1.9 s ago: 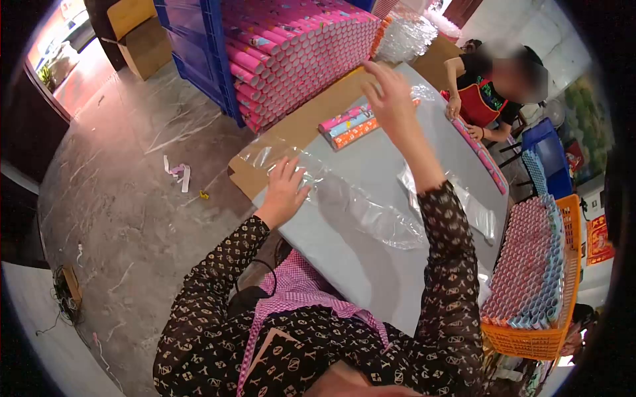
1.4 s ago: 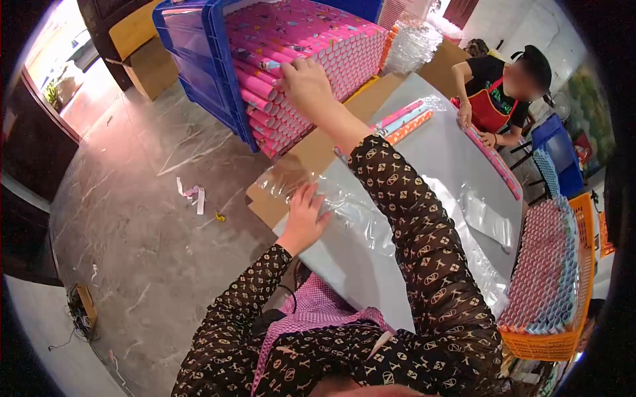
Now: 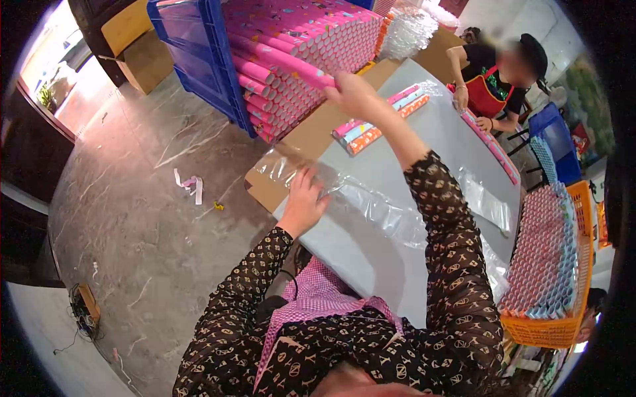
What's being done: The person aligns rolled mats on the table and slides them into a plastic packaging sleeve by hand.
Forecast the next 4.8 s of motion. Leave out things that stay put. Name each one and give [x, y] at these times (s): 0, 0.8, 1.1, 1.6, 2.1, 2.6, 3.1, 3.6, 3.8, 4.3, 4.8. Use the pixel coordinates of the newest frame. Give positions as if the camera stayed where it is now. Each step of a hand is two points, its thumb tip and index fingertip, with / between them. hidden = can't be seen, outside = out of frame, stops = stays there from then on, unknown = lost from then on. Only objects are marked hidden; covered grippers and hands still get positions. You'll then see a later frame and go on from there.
pink patterned roll: [283, 62] [388, 210] [409, 239] [438, 247] [438, 285] [438, 288] [450, 282] stops
left hand: [326, 198]/[322, 182] [360, 176]/[381, 171] [395, 212]/[402, 196] [436, 241]/[440, 233] [392, 232]/[395, 229] [396, 255]/[400, 247] [404, 252]/[408, 244] stops
right hand: [324, 85]/[333, 88] [428, 278]/[408, 282] [436, 304]/[421, 303] [447, 292]/[452, 277] [450, 310]/[455, 296] [450, 307]/[455, 294] [459, 296]/[463, 286] [458, 294]/[464, 282] [458, 293]/[462, 280] [459, 290]/[463, 276] [475, 285]/[478, 275]

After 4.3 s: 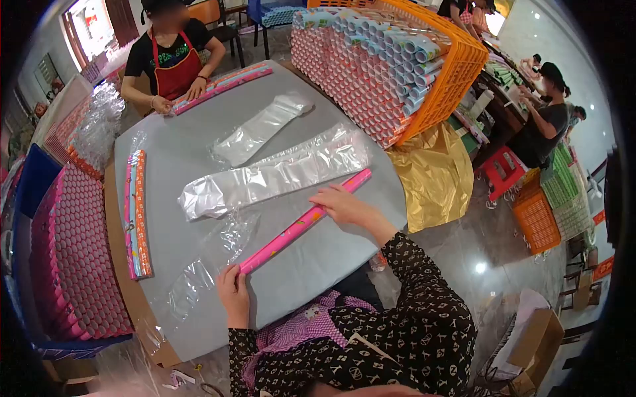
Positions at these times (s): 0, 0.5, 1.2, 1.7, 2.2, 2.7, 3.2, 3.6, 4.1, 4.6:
light blue patterned roll: hidden hidden hidden hidden [429, 41] [421, 50] [400, 35] [406, 30] [331, 133] [336, 238]
right hand: [325, 209]/[311, 200] [326, 190]/[315, 183] [395, 54]/[398, 41] [403, 51]/[413, 32] [409, 49]/[408, 41] [383, 52]/[386, 44] [359, 45]/[360, 32] [403, 39]/[407, 16] [475, 145]/[466, 125] [421, 185]/[410, 181]

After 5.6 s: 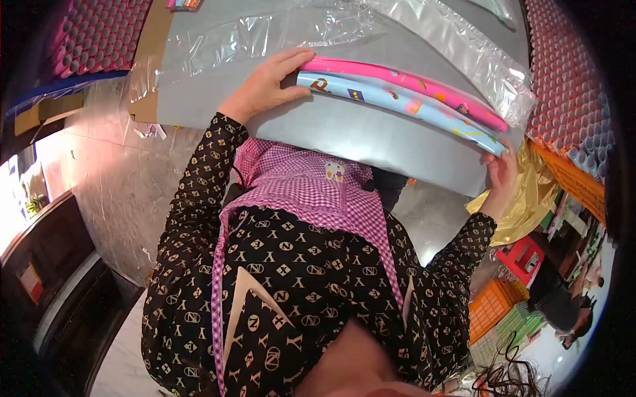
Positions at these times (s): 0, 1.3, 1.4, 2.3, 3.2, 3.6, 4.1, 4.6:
pink patterned roll: [412, 83] [418, 86] [418, 85] [410, 86] [414, 87] [435, 94] stops
light blue patterned roll: [412, 107] [410, 101] [412, 102] [411, 105] [403, 103] [425, 110] stops
right hand: [505, 153]/[500, 138] [499, 140]/[503, 138] [499, 142]/[510, 140] [416, 126]/[434, 79] [425, 109]/[443, 81] outside outside unknown

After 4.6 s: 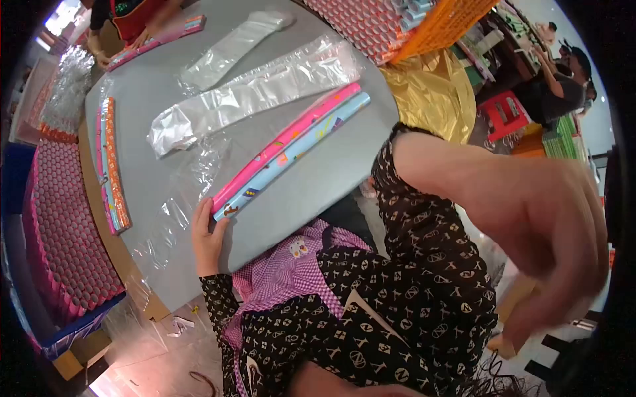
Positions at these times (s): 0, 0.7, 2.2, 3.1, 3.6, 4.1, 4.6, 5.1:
pink patterned roll: [286, 138] [287, 140] [269, 149] [255, 149] [259, 143] [266, 142] [272, 144] [283, 142]
light blue patterned roll: [292, 153] [295, 153] [278, 162] [262, 157] [263, 151] [269, 152] [275, 154] [285, 155]

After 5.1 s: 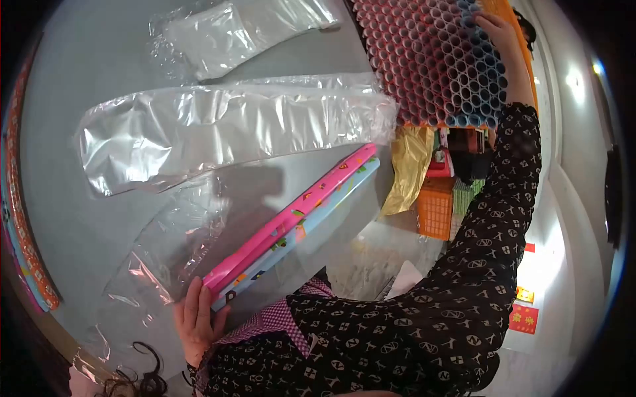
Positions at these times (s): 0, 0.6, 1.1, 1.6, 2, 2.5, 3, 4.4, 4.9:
pink patterned roll: [298, 209] [299, 211] [301, 213] [301, 213] [302, 210] [304, 212] [305, 210] stops
left hand: [223, 310]/[205, 286] [222, 311]/[204, 289] [222, 311]/[204, 290] [222, 311]/[204, 290] [221, 312]/[204, 289] [226, 311]/[207, 292] [227, 314]/[208, 292] [237, 315]/[213, 296] [235, 315]/[210, 294]
right hand: [479, 19]/[474, 14] [495, 57]/[496, 51] [472, 83]/[472, 80] [471, 81]/[472, 77] [470, 78]/[471, 73] [466, 72]/[468, 68] [464, 68]/[464, 64] [466, 73]/[474, 51] [464, 69]/[468, 57]

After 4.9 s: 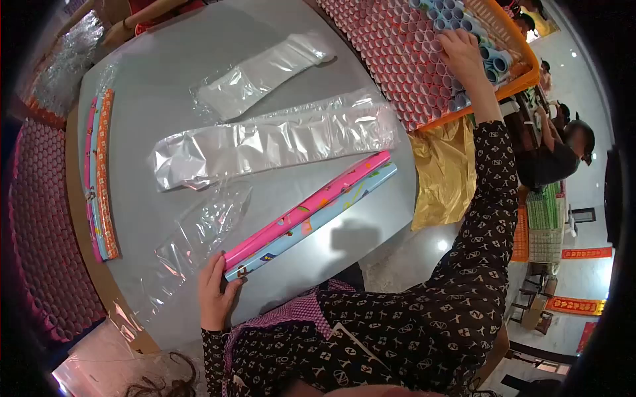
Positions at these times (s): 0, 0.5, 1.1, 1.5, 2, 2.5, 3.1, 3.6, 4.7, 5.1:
pink patterned roll: [310, 205] [311, 205] [313, 205] [312, 207] [307, 216] [307, 223] [298, 234] [297, 225] [288, 225] [289, 227]
light blue patterned roll: [313, 222] [314, 223] [316, 222] [316, 224] [315, 232] [315, 237] [307, 247] [304, 238] [296, 238] [297, 240]
orange patterned roll: [436, 46] [432, 43] [429, 43] [429, 42] [419, 37] [415, 45] [470, 76] [397, 140] [320, 211] [315, 210]
left hand: [240, 282]/[221, 256] [238, 284]/[222, 257] [239, 284]/[222, 259] [238, 283]/[220, 259] [243, 285]/[224, 260] [241, 289]/[222, 265] [236, 288]/[219, 267] [233, 279]/[218, 259] [229, 279]/[216, 256] [226, 279]/[216, 257]
right hand: [444, 51]/[439, 36] [431, 52]/[429, 30] [400, 45]/[401, 30] [397, 40]/[399, 24] [370, 37]/[372, 30] [333, 47]/[332, 39] [426, 65]/[438, 24] [524, 153]/[512, 137] [409, 175]/[401, 175] [402, 168]/[393, 170]

